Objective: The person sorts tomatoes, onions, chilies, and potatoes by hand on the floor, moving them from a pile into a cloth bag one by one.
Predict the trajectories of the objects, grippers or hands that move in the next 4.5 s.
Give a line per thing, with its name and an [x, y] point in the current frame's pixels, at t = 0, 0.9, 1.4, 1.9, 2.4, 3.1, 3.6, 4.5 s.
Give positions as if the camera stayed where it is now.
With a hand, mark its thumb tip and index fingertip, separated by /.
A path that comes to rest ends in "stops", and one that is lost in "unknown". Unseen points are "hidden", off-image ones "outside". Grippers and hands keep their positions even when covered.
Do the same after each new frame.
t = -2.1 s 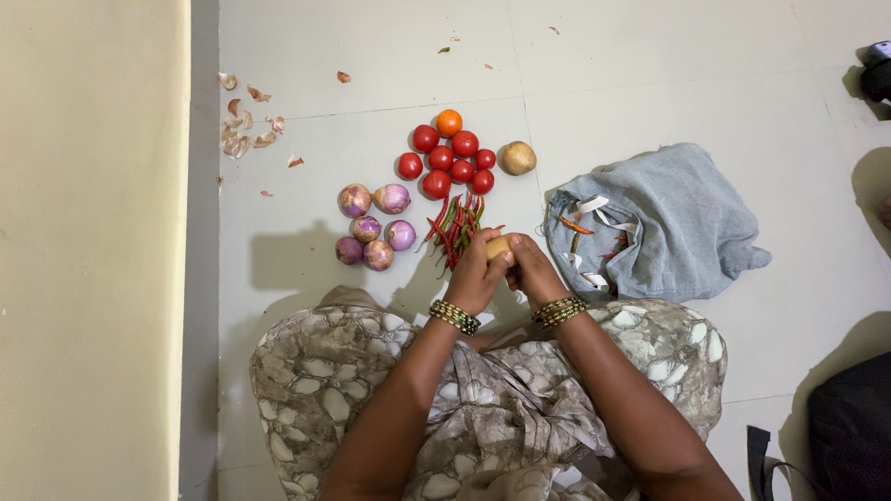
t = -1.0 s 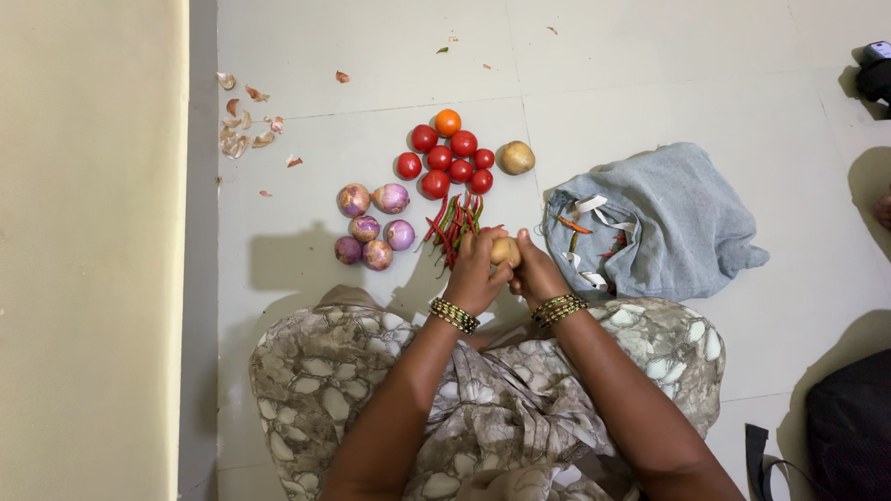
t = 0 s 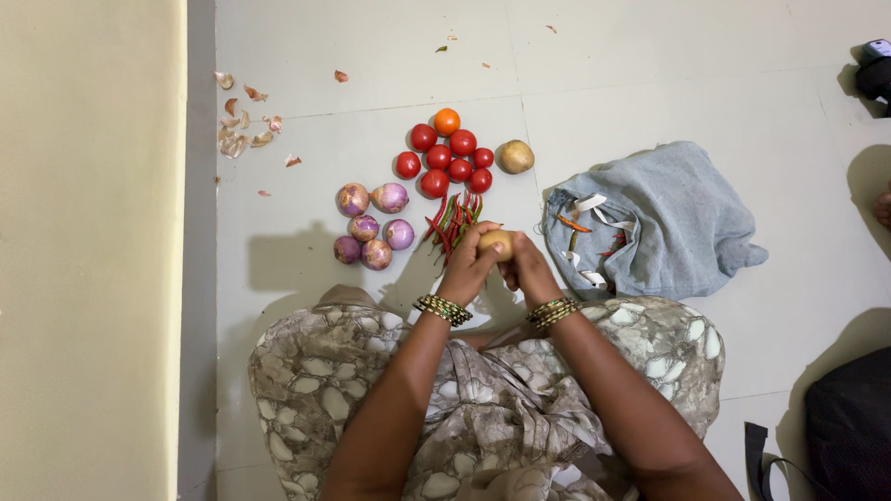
light brown potato: [496, 246] [485, 256] [507, 252] [491, 246] [508, 166] [494, 111] [507, 125] [507, 125]
light blue cloth bag: [651, 223] [651, 223] [651, 223] [651, 223] [651, 223] [651, 223] [616, 236] [645, 235]
left hand: [499, 248]/[498, 229] [479, 235]/[479, 240] [509, 262]/[504, 235] [477, 233]/[479, 235] [485, 239]/[490, 232] [485, 237]/[486, 234] [478, 262]/[476, 258] [475, 264]/[473, 261]
right hand: [521, 233]/[500, 246] [485, 274]/[485, 237] [525, 228]/[512, 262] [488, 265]/[494, 237] [515, 201]/[528, 169] [518, 146]/[524, 117] [667, 210]/[673, 215] [749, 190]/[741, 191]

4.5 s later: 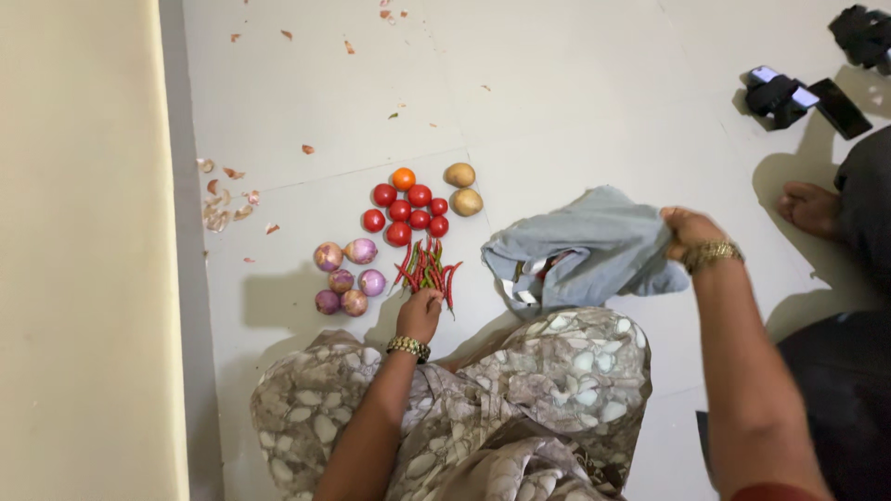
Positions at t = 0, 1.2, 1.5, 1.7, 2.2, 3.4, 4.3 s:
light blue cloth bag: [588, 253] [607, 254] [599, 252] [597, 252] [598, 250] [584, 244] [584, 244]
purple onion: hidden hidden hidden hidden [567, 260] [458, 270] [458, 266]
left hand: [440, 299]/[438, 296] [444, 303]/[442, 302] [444, 304]/[444, 302] [445, 303]/[445, 301] [449, 305]/[450, 302] [437, 252]/[454, 271] [450, 257]/[444, 250]
right hand: [670, 202]/[663, 205] [564, 232]/[554, 210] [538, 261]/[530, 254] [544, 245]/[536, 230] [591, 253]/[590, 246] [447, 272]/[445, 248] [465, 249]/[456, 262]

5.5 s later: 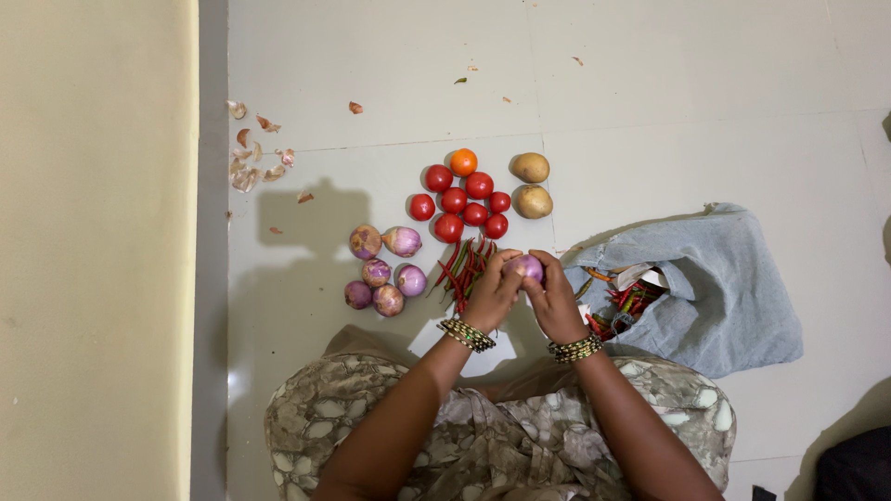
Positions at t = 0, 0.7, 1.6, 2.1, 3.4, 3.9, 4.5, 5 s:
left hand: [521, 270]/[520, 258] [530, 285]/[522, 260] [537, 298]/[532, 266] [507, 265]/[513, 267] [509, 262]/[513, 255] [535, 292]/[532, 260] [508, 261]/[514, 257] [534, 289]/[530, 259]
right hand: [524, 278]/[531, 257] [543, 267]/[519, 274] [548, 264]/[529, 286] [517, 287]/[526, 257] [516, 280]/[528, 247] [555, 255]/[531, 282] [510, 285]/[525, 253] [552, 259]/[527, 278]

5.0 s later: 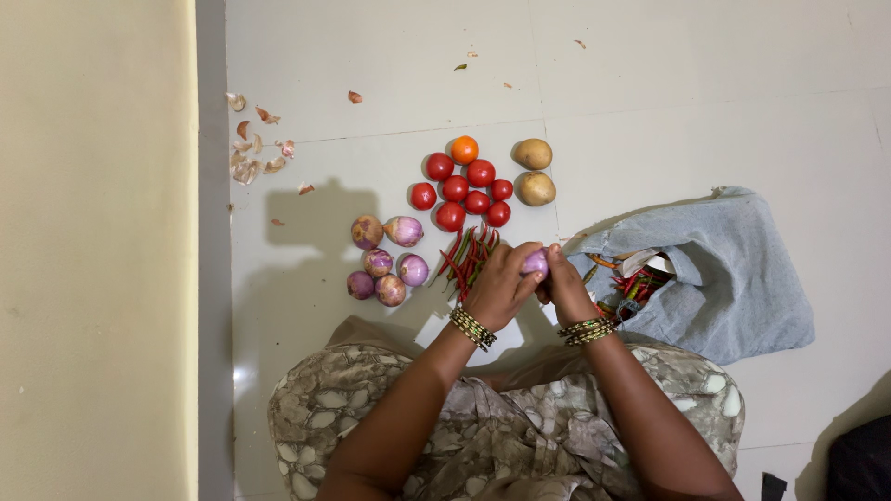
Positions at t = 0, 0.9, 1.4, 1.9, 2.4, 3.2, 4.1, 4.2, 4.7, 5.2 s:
left hand: [539, 277]/[535, 246] [520, 255]/[521, 243] [528, 262]/[521, 245] [524, 257]/[521, 245] [538, 274]/[533, 245] [536, 270]/[533, 244] [520, 255]/[523, 248] [523, 257]/[523, 247] [543, 280]/[537, 247] [515, 246]/[518, 239]
right hand: [557, 246]/[532, 266] [537, 261]/[529, 246] [544, 254]/[528, 251] [527, 265]/[531, 240] [555, 248]/[530, 265] [549, 254]/[531, 251] [524, 270]/[534, 241] [527, 267]/[533, 241] [558, 247]/[534, 260] [523, 265]/[533, 232]

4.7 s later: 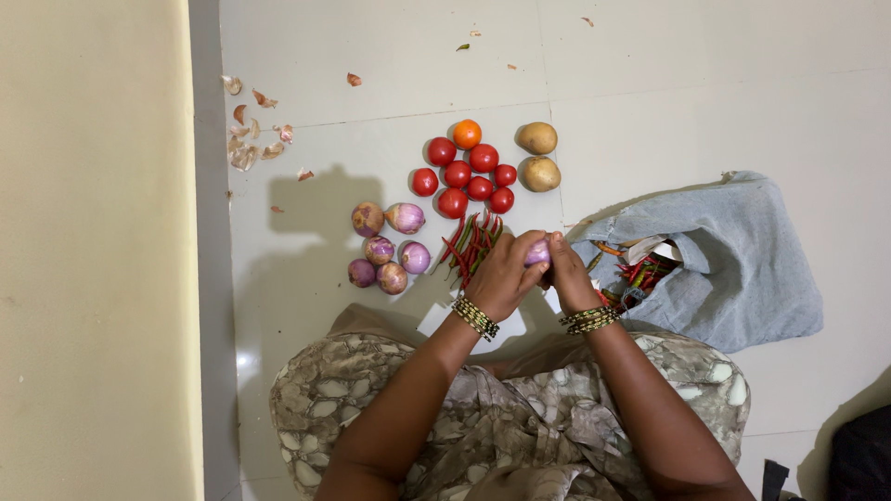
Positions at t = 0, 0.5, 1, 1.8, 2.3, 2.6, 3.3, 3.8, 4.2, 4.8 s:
purple onion: [537, 253] [518, 243] [506, 260] hidden hidden hidden [351, 252] stops
red chili: hidden hidden hidden hidden hidden hidden [658, 222] [693, 213] [650, 222] [545, 245]
left hand: [545, 268]/[538, 234] [516, 234]/[519, 228] [525, 262]/[525, 223] [352, 200]/[331, 196] [362, 209]/[341, 202] [360, 205]/[328, 192] [409, 206]/[380, 183] [428, 214]/[402, 187] [467, 231]/[459, 212] [534, 264]/[529, 268]
right hand: [560, 235]/[535, 248] [524, 253]/[535, 220] [535, 235]/[532, 229] [537, 271]/[542, 256] [634, 245]/[634, 239] [612, 269]/[614, 262] [652, 238]/[659, 222] [718, 216]/[722, 201] [675, 215]/[672, 205] [594, 242]/[591, 236]

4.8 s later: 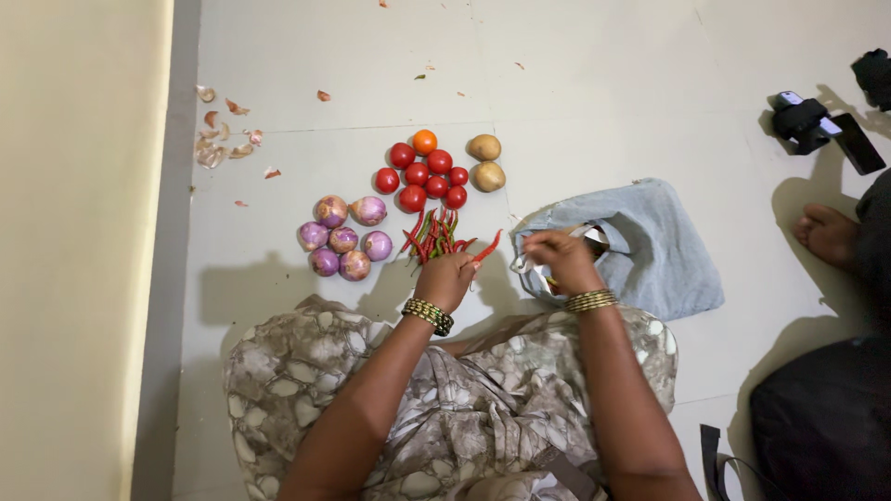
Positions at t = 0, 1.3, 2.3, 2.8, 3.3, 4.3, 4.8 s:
red chili: [489, 248] [483, 232] [503, 249] [491, 237] [503, 277] [507, 283] [494, 241]
red chili: hidden [515, 237] [516, 246] [496, 232] [509, 272] [514, 279] [497, 236]
left hand: [480, 264]/[476, 270] [490, 260]/[478, 267] [489, 273]/[487, 287] [479, 263]/[488, 267] [494, 288]/[492, 292] [496, 292]/[491, 305] [479, 273]/[483, 273]
right hand: [530, 249]/[528, 245] [511, 252]/[508, 253] [495, 258]/[489, 257] [479, 264]/[468, 264] [527, 235]/[513, 248] [541, 228]/[524, 241] [479, 260]/[465, 267]

